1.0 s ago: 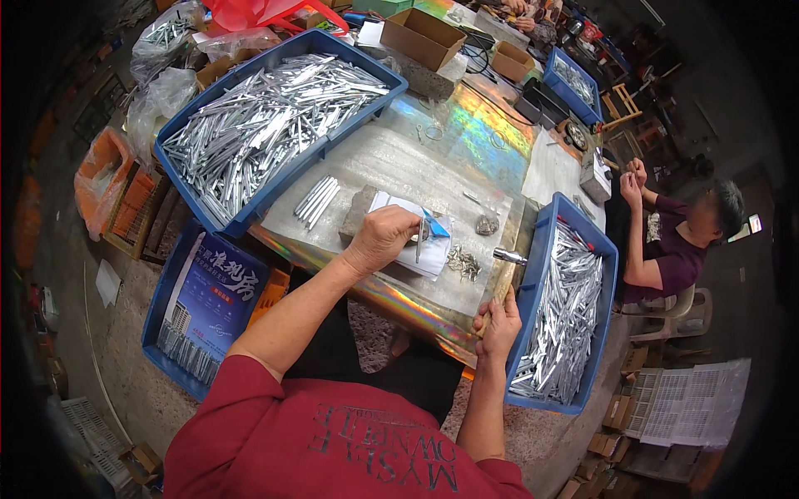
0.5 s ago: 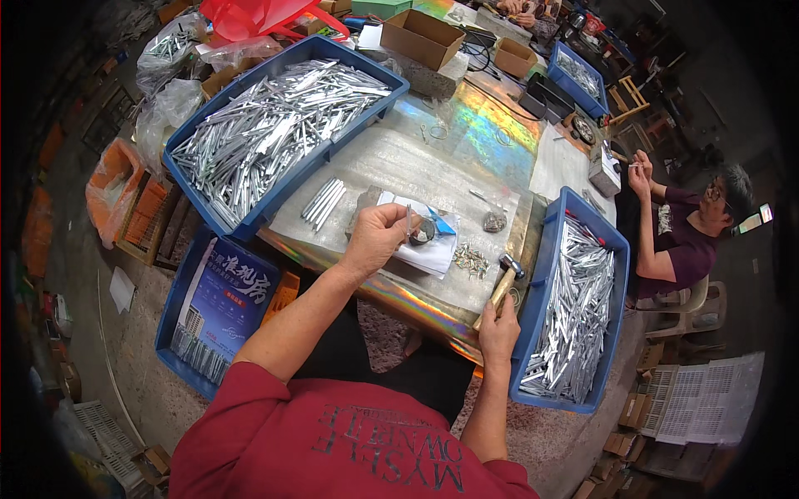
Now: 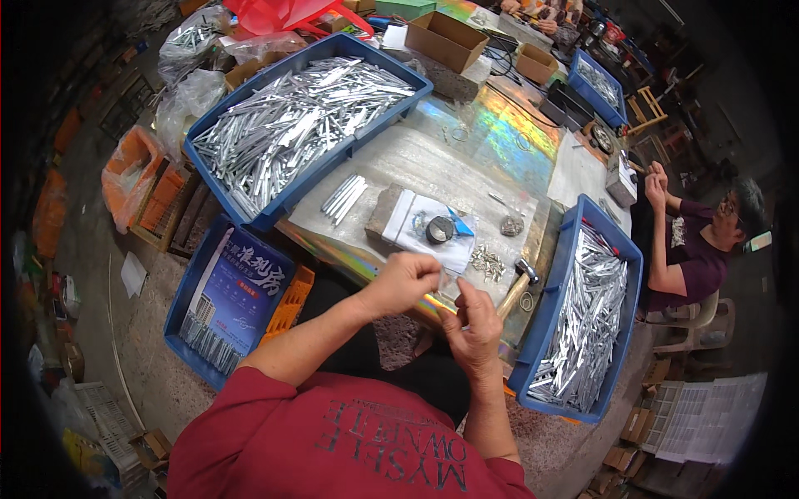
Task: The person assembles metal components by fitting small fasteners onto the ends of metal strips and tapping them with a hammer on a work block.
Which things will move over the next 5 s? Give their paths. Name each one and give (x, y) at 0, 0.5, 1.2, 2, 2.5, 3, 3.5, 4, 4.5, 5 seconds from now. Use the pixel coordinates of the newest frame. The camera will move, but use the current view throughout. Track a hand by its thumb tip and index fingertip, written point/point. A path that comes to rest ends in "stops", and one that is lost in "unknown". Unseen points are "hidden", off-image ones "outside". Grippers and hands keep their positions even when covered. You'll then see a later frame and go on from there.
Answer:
silver metal strip: (449, 279) (445, 305) (451, 314) hidden hidden (417, 348) hidden hidden hidden hidden
silver metal strip: hidden hidden hidden hidden hidden (411, 262) (427, 288) (421, 287) (420, 287) (433, 295)
small metal fastener: hidden hidden hidden hidden hidden hidden hidden hidden (495, 273) (465, 301)
left hand: (442, 276)/(439, 280) (442, 306)/(437, 301) (343, 207)/(338, 208) (305, 167)/(301, 164) (303, 154)/(300, 154) (412, 260)/(410, 264) (434, 302)/(436, 303) (427, 300)/(428, 304) (427, 301)/(429, 304) (438, 309)/(439, 311)
right hand: (449, 306)/(462, 282) (446, 307)/(451, 302) (459, 307)/(451, 297) (453, 314)/(445, 310) (448, 319)/(440, 316) (431, 308)/(418, 307) (442, 316)/(438, 319) (489, 274)/(492, 277) (494, 275)/(497, 277) (473, 296)/(468, 304)

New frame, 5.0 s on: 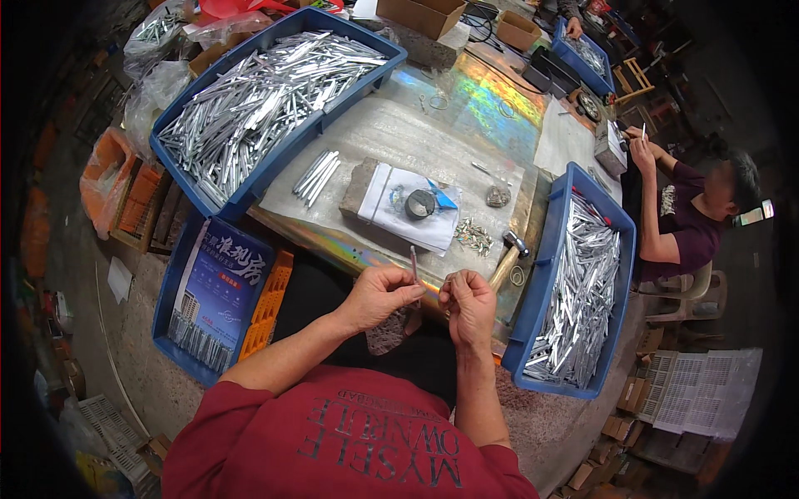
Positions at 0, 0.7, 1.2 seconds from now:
silver metal strip: (416, 274) (408, 267) (397, 261)
small metal fastener: (451, 279) (424, 286) hidden
left hand: (422, 289)/(424, 291) (416, 283)/(414, 288) (405, 267)/(407, 272)
right hand: (459, 274)/(454, 282) (432, 287)/(426, 296) (429, 287)/(420, 298)

